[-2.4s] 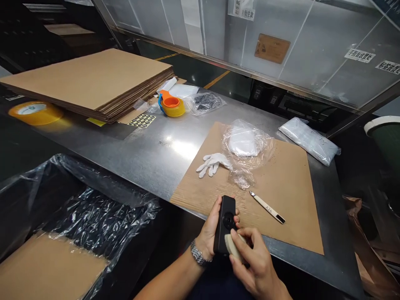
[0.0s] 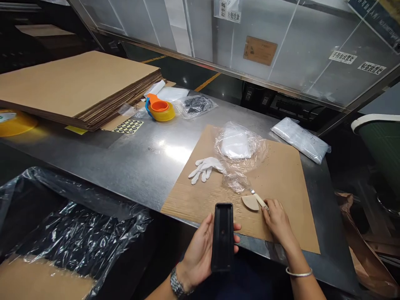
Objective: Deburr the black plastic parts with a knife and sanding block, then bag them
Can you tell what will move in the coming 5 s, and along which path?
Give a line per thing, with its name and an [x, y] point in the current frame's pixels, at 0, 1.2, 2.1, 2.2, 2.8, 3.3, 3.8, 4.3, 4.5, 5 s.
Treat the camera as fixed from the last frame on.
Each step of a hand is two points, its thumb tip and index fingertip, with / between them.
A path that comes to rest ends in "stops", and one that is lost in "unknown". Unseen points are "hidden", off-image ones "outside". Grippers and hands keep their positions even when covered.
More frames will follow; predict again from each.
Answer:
black plastic part: [223, 237] [201, 215] [198, 217] [198, 217] [195, 220] [184, 223] [181, 224] [183, 225] [185, 224] [194, 221]
cream-handled knife: [264, 206] [226, 261] [224, 263] [224, 263] [221, 263] [218, 259] [215, 260] [216, 261] [216, 260] [234, 244]
left hand: [216, 214]/[235, 222] [188, 204]/[200, 192] [181, 209]/[190, 194] [180, 210]/[189, 194] [175, 215]/[182, 197] [162, 224]/[165, 201] [158, 227]/[161, 204] [159, 230]/[160, 205] [162, 227]/[164, 205] [181, 211]/[197, 205]
right hand: [265, 207]/[264, 205] [220, 260]/[229, 281] [218, 260]/[227, 280] [218, 258]/[227, 279] [210, 260]/[218, 281] [224, 258]/[218, 249] [227, 264]/[217, 249] [222, 267]/[217, 251] [223, 262]/[217, 250] [242, 247]/[230, 233]

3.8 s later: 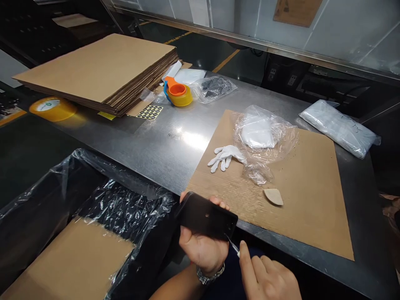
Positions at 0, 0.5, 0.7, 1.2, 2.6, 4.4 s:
black plastic part: [207, 217] [208, 217] [210, 216] [218, 212] [225, 217] hidden
cream-handled knife: [242, 257] [243, 259] [244, 258] [263, 244] [267, 256] [281, 270]
left hand: [184, 218]/[186, 193] [185, 221]/[185, 195] [188, 218]/[188, 193] [204, 200]/[221, 196] [211, 202]/[217, 187] unknown
right hand: [254, 263]/[242, 244] [249, 266]/[242, 246] [251, 261]/[242, 245] [272, 249]/[257, 230] [268, 255]/[258, 237] [263, 236]/[256, 257]

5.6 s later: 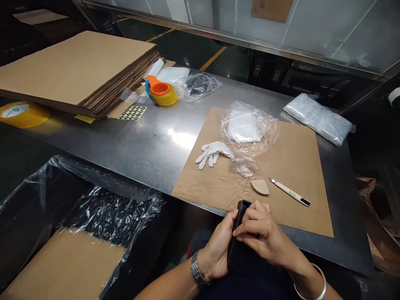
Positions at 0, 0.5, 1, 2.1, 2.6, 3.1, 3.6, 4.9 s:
black plastic part: [237, 235] [245, 249] [243, 241] [239, 238] [237, 232] [232, 220] [238, 202] [241, 207]
left hand: [242, 210]/[256, 220] [242, 217]/[260, 241] [238, 213]/[253, 229] [236, 210]/[253, 224] [233, 209]/[249, 223] [229, 201]/[247, 209] [234, 207]/[237, 190] [237, 226]/[245, 204]
right hand: [236, 239]/[232, 240] [249, 212]/[242, 211] [253, 209]/[249, 199] [255, 203]/[253, 218] [248, 204]/[246, 208] [247, 192]/[243, 195] [245, 189]/[242, 185] [250, 193]/[250, 190]

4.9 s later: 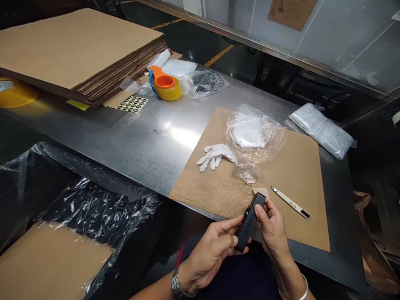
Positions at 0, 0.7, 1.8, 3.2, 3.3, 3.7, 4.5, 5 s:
black plastic part: [249, 223] [248, 225] [250, 226] [244, 197] stops
small clear plastic bag: hidden hidden hidden [246, 131] [247, 131] [250, 182] [228, 158] [240, 181]
right hand: [256, 204]/[255, 200] [255, 207]/[254, 200] [258, 206]/[252, 203] [251, 132]/[250, 130] [254, 134]/[251, 134] [253, 177]/[252, 185] [245, 148]/[244, 143] [248, 166]/[247, 172]

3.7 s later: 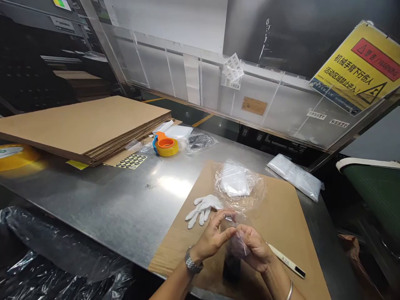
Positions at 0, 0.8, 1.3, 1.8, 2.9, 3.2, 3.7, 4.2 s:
black plastic part: [233, 260] [233, 260] [233, 260] [233, 260] [236, 267] [239, 268] outside outside
small clear plastic bag: [236, 236] [216, 212] [228, 236] [224, 239] [208, 260] [184, 255] [196, 269] [210, 275]
left hand: [235, 228]/[236, 215] [213, 211]/[213, 208] [222, 223]/[225, 219] [218, 234]/[218, 245] [194, 254]/[195, 255] [178, 249]/[178, 239] [191, 248]/[192, 247] [199, 262]/[205, 254]
right hand: [239, 230]/[239, 239] [231, 198]/[231, 193] [234, 219]/[234, 224] [227, 239]/[234, 244] [244, 275]/[244, 286] [248, 282]/[248, 294] outside outside

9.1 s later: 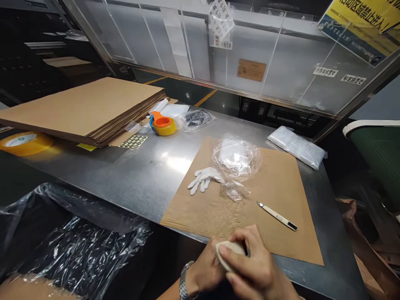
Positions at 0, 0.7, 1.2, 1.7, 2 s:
black plastic part: hidden [218, 242] [216, 264] [219, 255] [217, 252]
beige sanding block: [229, 253] [244, 237] [231, 242] [219, 267] [219, 256]
left hand: [236, 269]/[233, 266] [214, 217]/[234, 232] [220, 231]/[239, 245] [212, 225]/[230, 222] [216, 222]/[232, 224]
right hand: [239, 268]/[224, 244] [245, 254]/[240, 232] [243, 251]/[228, 237] [224, 279]/[208, 260] [222, 271]/[207, 247]

